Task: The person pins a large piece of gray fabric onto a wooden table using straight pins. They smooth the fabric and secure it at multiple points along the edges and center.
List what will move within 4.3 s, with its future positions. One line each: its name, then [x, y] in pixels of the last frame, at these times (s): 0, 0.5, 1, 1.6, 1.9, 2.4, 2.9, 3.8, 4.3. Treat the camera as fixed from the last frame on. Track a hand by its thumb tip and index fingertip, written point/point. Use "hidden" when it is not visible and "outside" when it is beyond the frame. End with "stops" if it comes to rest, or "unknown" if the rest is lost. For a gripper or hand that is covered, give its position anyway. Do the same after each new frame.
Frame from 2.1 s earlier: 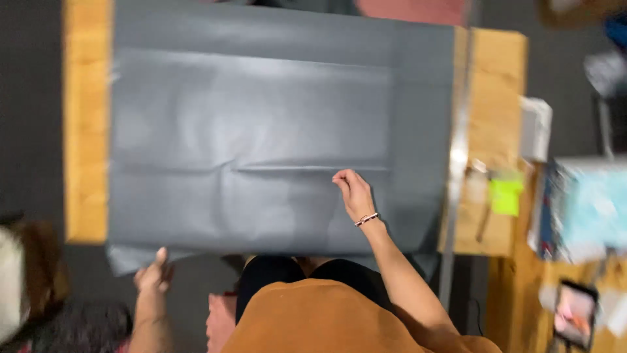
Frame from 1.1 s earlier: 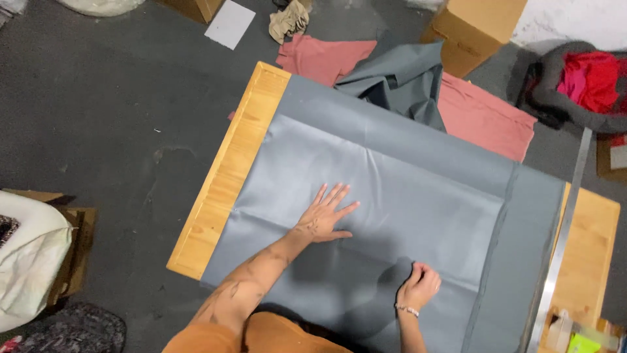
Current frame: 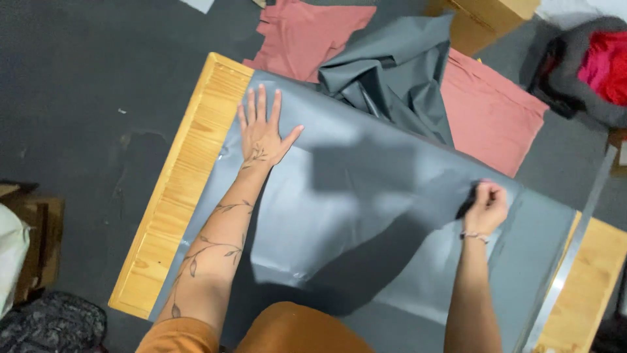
large gray fabric sheet: [348, 226] [355, 221] [351, 228] [349, 227] [337, 228] [361, 230] [363, 228] [346, 229] [346, 229]
left hand: [303, 127]/[279, 91] [294, 121]/[274, 85] [257, 87]/[240, 82] [242, 75]/[240, 74] [335, 167]/[334, 161] [325, 189]/[326, 153] [309, 153]/[300, 114] [306, 140]/[278, 93] [286, 149]/[272, 106]
right hand: [483, 182]/[483, 187] [289, 214]/[285, 212] [510, 193]/[530, 200] [516, 182]/[530, 190] [515, 183]/[525, 191] [311, 257]/[319, 228] [454, 194]/[481, 174] [346, 205]/[348, 191] [289, 229]/[297, 228]

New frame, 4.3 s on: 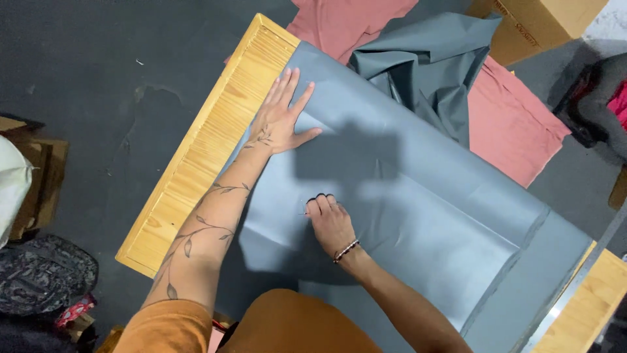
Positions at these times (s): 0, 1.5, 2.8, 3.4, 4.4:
large gray fabric sheet: [372, 226] [372, 194] [375, 202] outside outside
silver straight pins: [305, 214] [291, 52] hidden hidden hidden
left hand: [321, 132]/[314, 84] [289, 64]/[285, 57] [277, 75]/[278, 61] [285, 267]/[285, 264] [372, 333]/[385, 298]
right hand: [306, 213]/[314, 213] [305, 52]/[293, 53] [321, 44]/[317, 37] [298, 207]/[302, 207] outside

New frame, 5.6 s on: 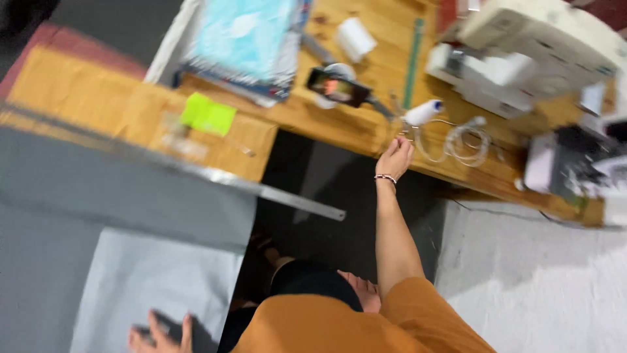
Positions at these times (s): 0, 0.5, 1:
metal scissors: [403, 120] [397, 122] [397, 133]
right hand: [393, 139]/[394, 137] [398, 139]/[406, 139] [394, 147]/[400, 149]

